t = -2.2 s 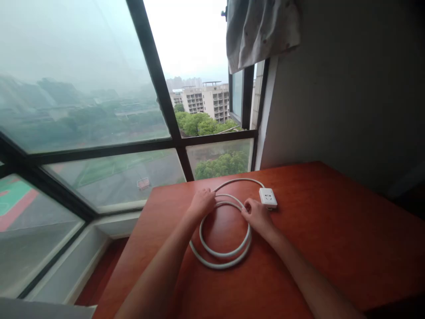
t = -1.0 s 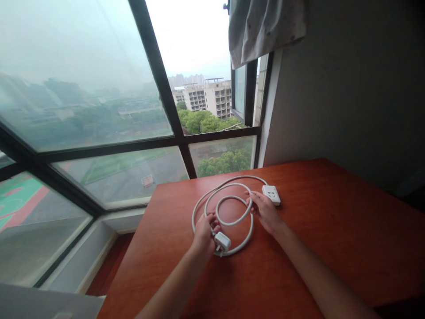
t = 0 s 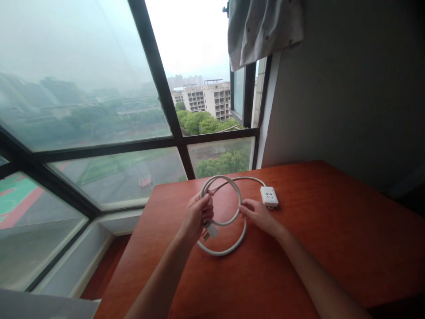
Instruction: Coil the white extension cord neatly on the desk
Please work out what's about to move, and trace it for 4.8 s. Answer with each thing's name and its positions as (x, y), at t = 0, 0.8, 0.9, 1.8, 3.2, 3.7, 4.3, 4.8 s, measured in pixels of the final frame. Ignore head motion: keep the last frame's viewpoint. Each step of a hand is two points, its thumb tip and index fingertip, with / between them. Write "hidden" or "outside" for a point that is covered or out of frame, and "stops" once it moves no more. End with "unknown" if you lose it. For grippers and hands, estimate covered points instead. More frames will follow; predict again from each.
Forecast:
left hand: (213, 196)/(212, 195) (215, 199)/(214, 204) (214, 194)/(212, 205) (205, 185)/(206, 194) (210, 197)/(207, 193) (231, 215)/(231, 210) (231, 200)/(234, 215) (236, 200)/(236, 212)
right hand: (239, 207)/(240, 210) (235, 188)/(232, 186) (239, 185)/(236, 183) (241, 184)/(238, 184) (238, 189)/(237, 188) (238, 187)/(234, 186) (242, 187)/(233, 189) (235, 189)/(227, 192)

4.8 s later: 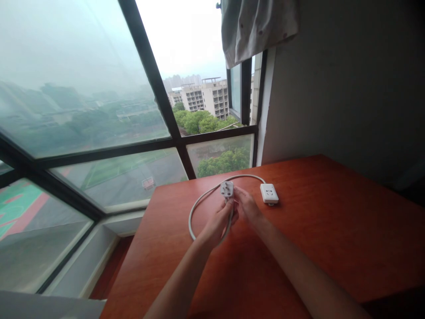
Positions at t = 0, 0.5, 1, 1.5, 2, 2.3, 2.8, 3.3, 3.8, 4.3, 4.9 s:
white extension cord with plug and socket block: (226, 202) (218, 193) (209, 190) (215, 199) (222, 218) (215, 202) (208, 194) (198, 197) (218, 203) (210, 216) (214, 213)
left hand: (235, 199)/(236, 211) (190, 180)/(192, 189) (177, 175)/(180, 185) (186, 187)/(183, 202) (189, 246)/(190, 249) (191, 218)/(183, 228) (187, 195)/(184, 204) (165, 189)/(163, 199) (179, 197)/(178, 202) (181, 211)/(177, 219) (198, 221)/(194, 232)
right hand: (233, 187)/(226, 191) (223, 200)/(221, 208) (208, 231)/(205, 234) (215, 228)/(211, 229) unknown

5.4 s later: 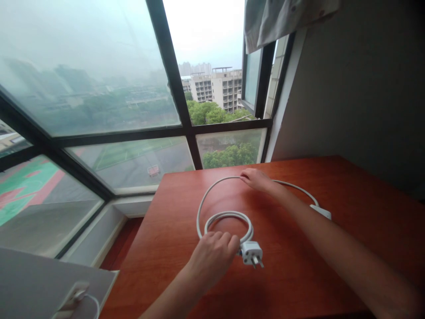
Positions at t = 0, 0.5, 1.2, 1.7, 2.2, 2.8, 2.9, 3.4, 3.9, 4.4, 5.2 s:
white extension cord with plug and socket block: (234, 217) (233, 217) (233, 219) (227, 201) (221, 170) (202, 162) (200, 162) (195, 166) (219, 171) (226, 177) (236, 196)
left hand: (233, 246)/(232, 252) (234, 262)/(234, 238) (211, 212)/(206, 217) (205, 190)/(198, 199) (179, 164)/(183, 179) (142, 153)/(154, 169) (140, 155)/(152, 171) (144, 162)/(153, 174) (185, 167)/(189, 177) (217, 167)/(217, 179) (220, 174)/(223, 186)
right hand: (241, 178)/(241, 179) (246, 183)/(247, 186) (258, 178)/(257, 181) (258, 172)/(257, 176) (246, 165)/(247, 168) (252, 197)/(252, 201) (253, 194)/(251, 194) (267, 186)/(258, 185) (261, 165)/(263, 173) (242, 158)/(241, 160) (239, 168)/(237, 157)

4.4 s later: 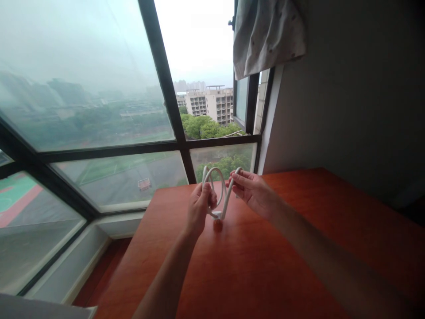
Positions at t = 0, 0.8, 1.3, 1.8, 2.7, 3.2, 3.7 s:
white extension cord with plug and socket block: (219, 193) (230, 212) (232, 221) (231, 226) (230, 226) (232, 226) (238, 222)
left hand: (211, 184)/(211, 195) (214, 190)/(217, 202) (213, 196)/(215, 209) (210, 198)/(212, 208) (207, 222)/(216, 214) (222, 249)/(229, 237) (234, 243)/(236, 231)
right hand: (234, 175)/(233, 177) (232, 184)/(230, 173) (233, 193)/(227, 193) (235, 207)/(233, 208) (240, 208)/(240, 208) (247, 222)/(245, 214) (254, 217)/(253, 213)

